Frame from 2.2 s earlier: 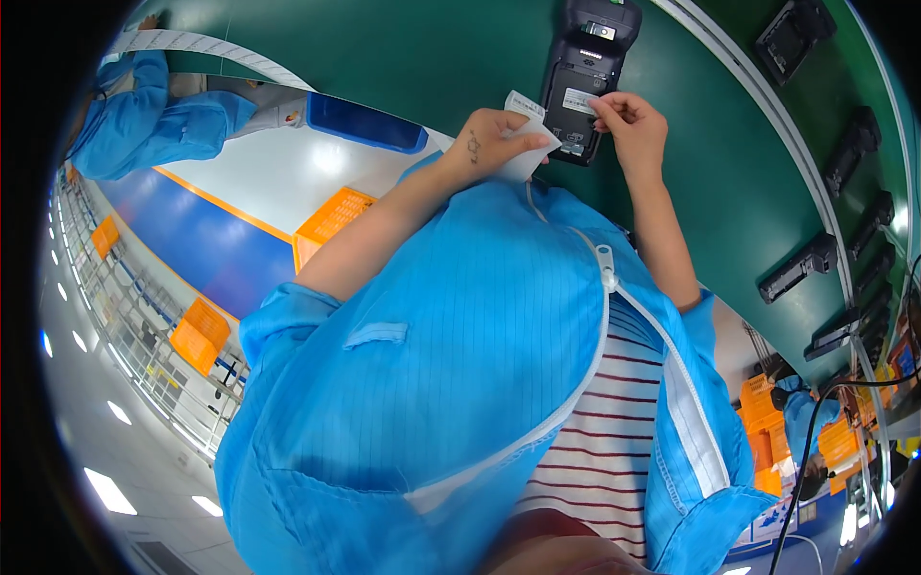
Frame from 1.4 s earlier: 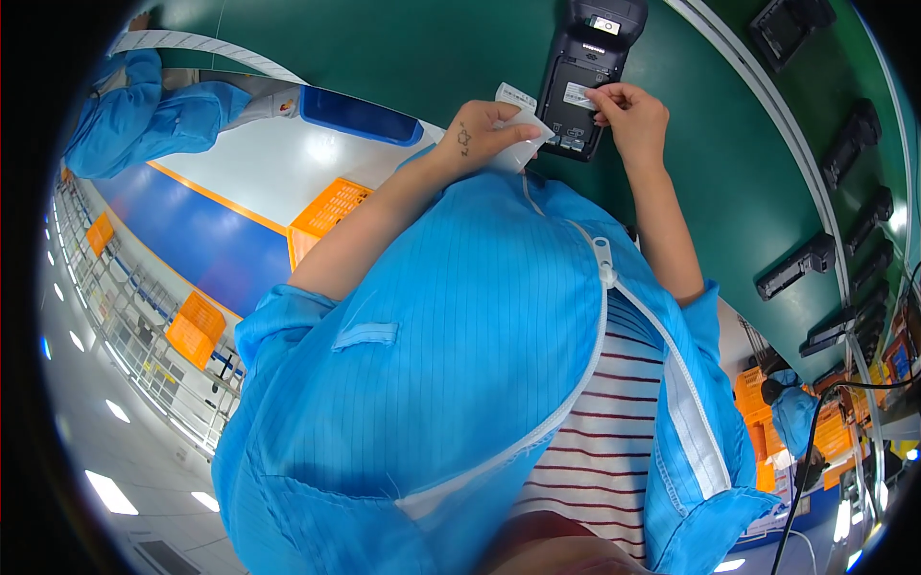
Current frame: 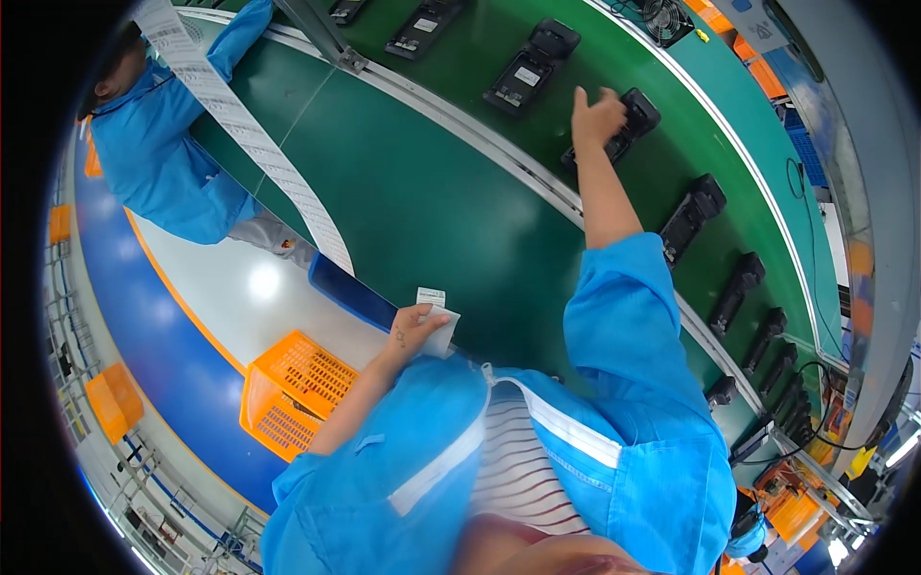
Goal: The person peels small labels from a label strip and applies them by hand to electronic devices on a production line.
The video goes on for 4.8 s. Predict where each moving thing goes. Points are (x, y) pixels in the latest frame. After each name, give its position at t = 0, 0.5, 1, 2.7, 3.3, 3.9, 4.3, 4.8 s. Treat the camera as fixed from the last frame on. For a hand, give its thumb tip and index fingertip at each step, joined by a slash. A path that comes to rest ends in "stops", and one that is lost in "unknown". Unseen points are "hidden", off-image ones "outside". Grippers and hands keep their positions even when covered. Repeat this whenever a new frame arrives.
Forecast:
black handheld terminal: (616, 132) (627, 139) (573, 303) (587, 345) stops
white label strip: (437, 323) (441, 324) (501, 328) (504, 353) (503, 352) (510, 353) (519, 360) (510, 359)
left hand: (446, 318)/(450, 316) (448, 314)/(455, 310) (517, 319)/(514, 322) (519, 357)/(515, 351) (514, 353)/(512, 348) (525, 348)/(515, 350) (530, 359)/(524, 356) (523, 361)/(516, 359)
right hand: (575, 91)/(605, 91) (602, 133)/(662, 122) (544, 306)/(610, 282) (575, 325)/(574, 324) (565, 326)/(567, 325) (559, 336)/(563, 336) (554, 348)/(553, 346) (561, 327)/(563, 327)

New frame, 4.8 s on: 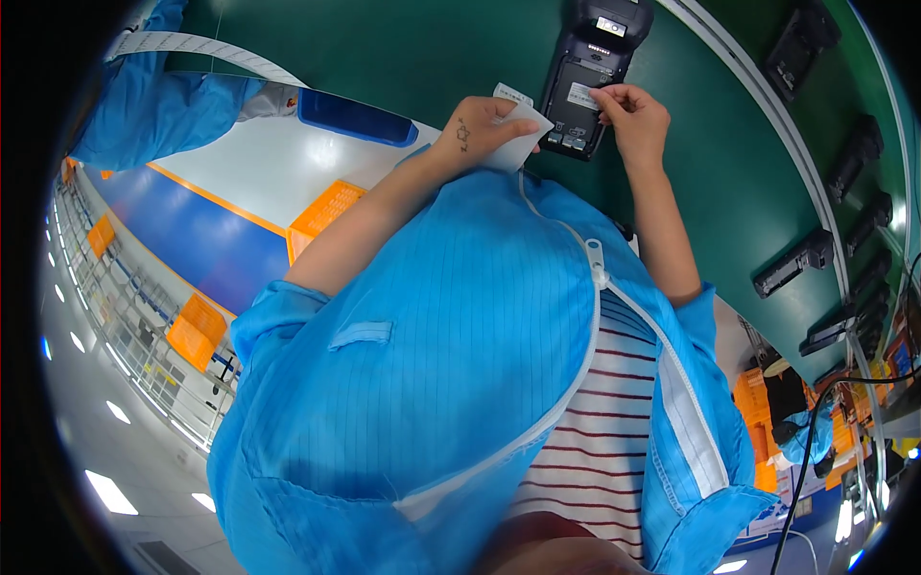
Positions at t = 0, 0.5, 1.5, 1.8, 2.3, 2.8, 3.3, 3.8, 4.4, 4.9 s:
black handheld terminal: (591, 78) (591, 78) (560, 45) outside hidden hidden hidden hidden hidden hidden
black handheld terminal: outside outside outside outside outside outside (606, 91) stops
white label strip: (520, 131) (518, 131) (487, 98) (448, 107) (445, 102) (454, 106) (526, 135) (544, 135) (545, 131) (506, 125)
small white barcode label: (583, 96) (583, 96) (564, 78) outside hidden hidden hidden hidden hidden hidden
small white barcode label: hidden hidden hidden hidden hidden hidden hidden hidden (573, 85) (598, 97)
left hand: (535, 130)/(532, 132) (534, 130)/(531, 132) (497, 95)/(502, 100) (459, 96)/(468, 97) (454, 98)/(461, 88) (463, 92)/(476, 85) (537, 170)/(543, 162) (550, 161)/(557, 158) (559, 157)/(566, 150) (526, 132)/(528, 128)
right hand: (594, 92)/(599, 95) (596, 92)/(600, 94) (591, 64)/(603, 55) outside unknown

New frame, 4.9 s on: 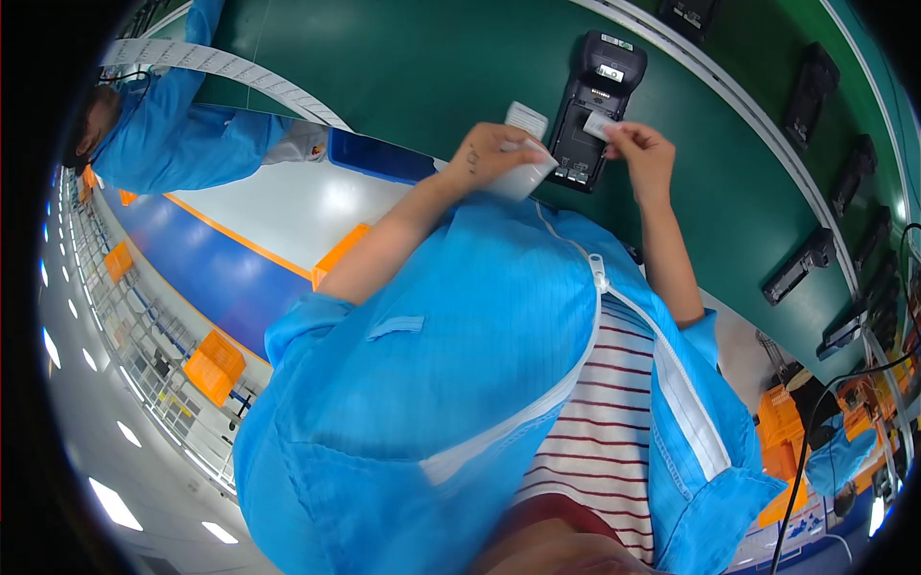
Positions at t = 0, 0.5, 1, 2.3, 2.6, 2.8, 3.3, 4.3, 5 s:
black handheld terminal: (594, 111) (594, 111) (594, 111) (594, 111) (594, 111) (594, 111) (594, 111) (573, 88) outside
black handheld terminal: (688, 13) (688, 13) (688, 13) (688, 13) (688, 13) (688, 13) (688, 13) (688, 13) outside
white label strip: (524, 155) (511, 152) (513, 151) (533, 167) (532, 161) (525, 164) (522, 162) (494, 144) (473, 140)
small white barcode label: (599, 126) (587, 139) (584, 139) (586, 137) (586, 137) (586, 137) (586, 137) (577, 114) outside
left hand: (540, 160)/(542, 157) (526, 149)/(529, 143) (528, 146)/(530, 141) (551, 153)/(550, 162) (550, 159)/(549, 161) (541, 158)/(539, 161) (539, 155)/(535, 158) (508, 132)/(512, 136) (476, 132)/(483, 131)
right hand: (616, 127)/(615, 125) (595, 138)/(599, 140) (592, 139)/(597, 140) (576, 150)/(575, 147) (605, 130)/(608, 130) (595, 134)/(599, 135) (591, 136)/(597, 138) (595, 104)/(603, 97) outside

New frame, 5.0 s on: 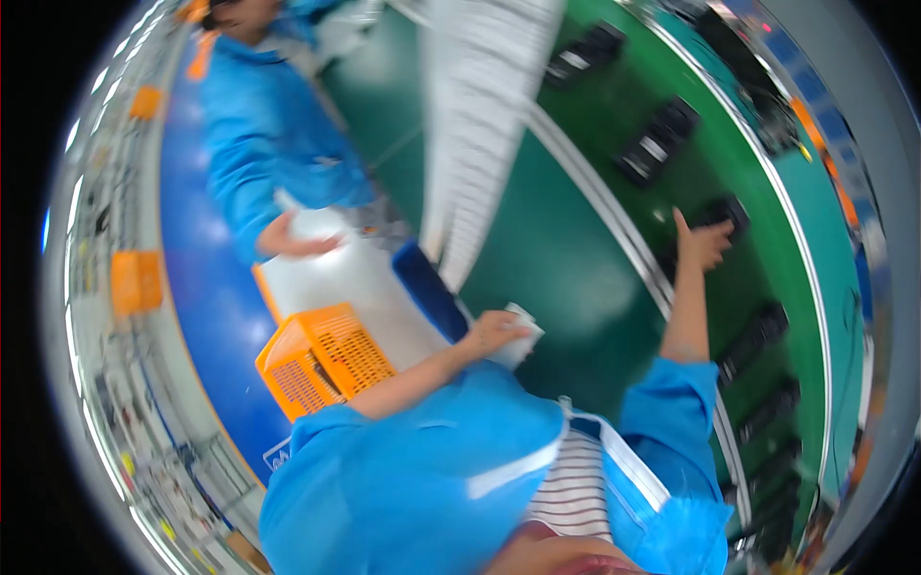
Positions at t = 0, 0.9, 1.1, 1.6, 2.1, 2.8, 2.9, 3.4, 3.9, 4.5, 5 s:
black handheld terminal: (705, 234) (626, 375) (632, 390) stops
white label strip: (518, 335) (557, 380) (567, 392) (571, 404) (573, 404) (576, 406) (572, 401) (552, 380) (550, 380) (550, 382) (557, 399)
left hand: (525, 332)/(527, 332) (569, 383)/(569, 380) (568, 412)/(568, 408) (569, 418)/(574, 414) (569, 421)/(575, 413) (578, 423)/(582, 417) (573, 420)/(575, 412) (558, 386)/(561, 382) (563, 381)/(564, 378) (565, 379)/(558, 382) (573, 400)/(569, 399)
right hand: (672, 211)/(728, 218) (598, 369)/(660, 367) (610, 385)/(647, 373) (584, 396)/(591, 389) (598, 395)/(604, 396) (604, 394)/(605, 391) (617, 392)/(619, 391) (610, 388)/(611, 389) (610, 387)/(611, 390) (607, 387)/(616, 399) (592, 398)/(592, 396)

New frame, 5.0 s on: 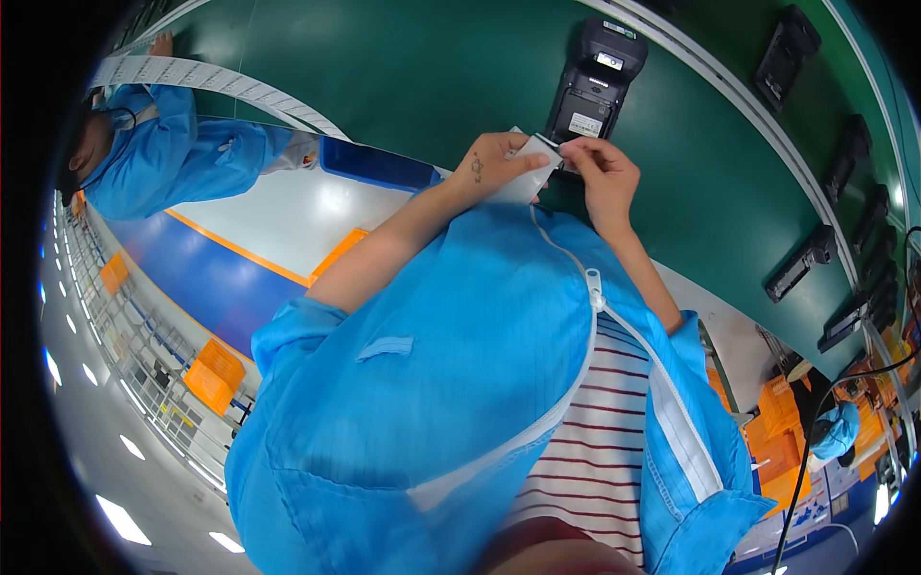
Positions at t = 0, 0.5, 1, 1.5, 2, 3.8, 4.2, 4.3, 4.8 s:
black handheld terminal: (594, 98) (594, 98) (594, 98) (590, 102) (566, 85) hidden hidden hidden hidden
white label strip: (528, 168) (520, 167) (520, 165) (516, 158) (510, 149) (564, 180) (566, 182) (567, 190) (583, 185)
left hand: (545, 158)/(547, 161) (538, 161)/(537, 164) (537, 159)/(535, 163) (535, 150)/(535, 153) (526, 135)/(530, 137) (566, 206)/(568, 201) (571, 207)/(575, 198) (573, 209)/(579, 203) (599, 203)/(604, 192)
right hand: (571, 145)/(571, 143) (596, 124)/(601, 126) (592, 123)/(599, 125) (592, 123)/(623, 121) (600, 98)/(602, 95) (567, 161)/(576, 139) (574, 156)/(577, 153) (581, 163)/(581, 162) (608, 158)/(606, 149)

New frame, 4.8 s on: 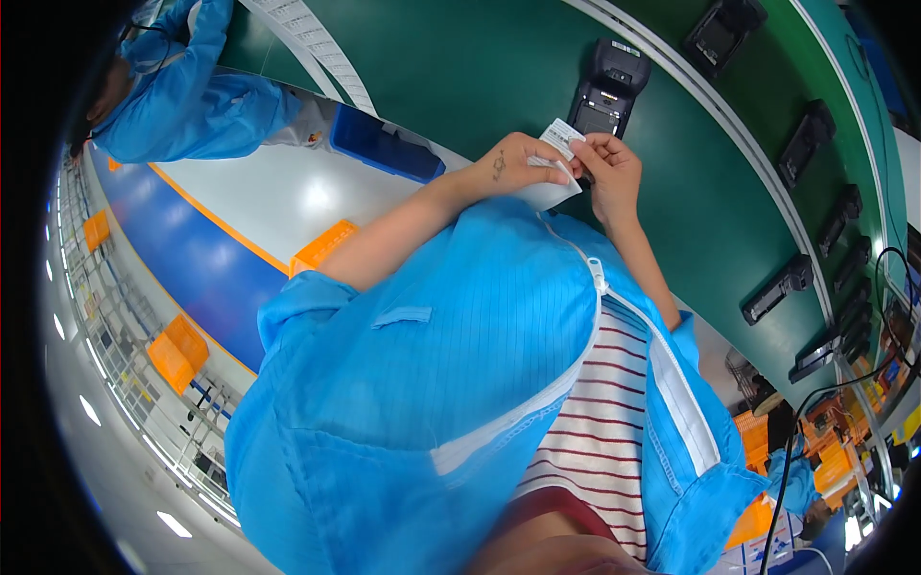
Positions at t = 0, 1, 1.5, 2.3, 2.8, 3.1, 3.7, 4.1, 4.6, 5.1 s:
black handheld terminal: (603, 108) (603, 108) (603, 108) (603, 108) (603, 108) (603, 108) (615, 130) outside outside outside
black handheld terminal: (722, 33) (722, 33) (722, 33) (722, 33) (722, 33) (722, 33) (722, 33) (722, 33) outside (721, 25)
white label strip: (553, 168) (538, 173) (542, 172) (562, 180) (564, 180) (567, 180) (546, 159) (298, 155) (155, 313) (210, 226)
small white barcode label: (567, 132) (604, 142) (606, 140) (618, 148) (618, 148) (618, 148) (613, 153) (591, 7) outside hidden
left hand: (565, 183)/(571, 177) (550, 173)/(548, 167) (554, 167)/(553, 164) (576, 182)/(573, 176) (580, 181)/(572, 180) (584, 180)/(575, 178) (561, 142)/(561, 145) (268, 147)/(273, 140) (129, 332)/(124, 342) (218, 232)/(203, 204)
right hand: (577, 146)/(576, 139) (615, 141)/(618, 144) (615, 138)/(620, 146) (629, 149)/(629, 146) (621, 146)/(626, 147) (623, 147)/(629, 151) (629, 152)/(643, 141) outside outside (682, 25)/(740, 27)

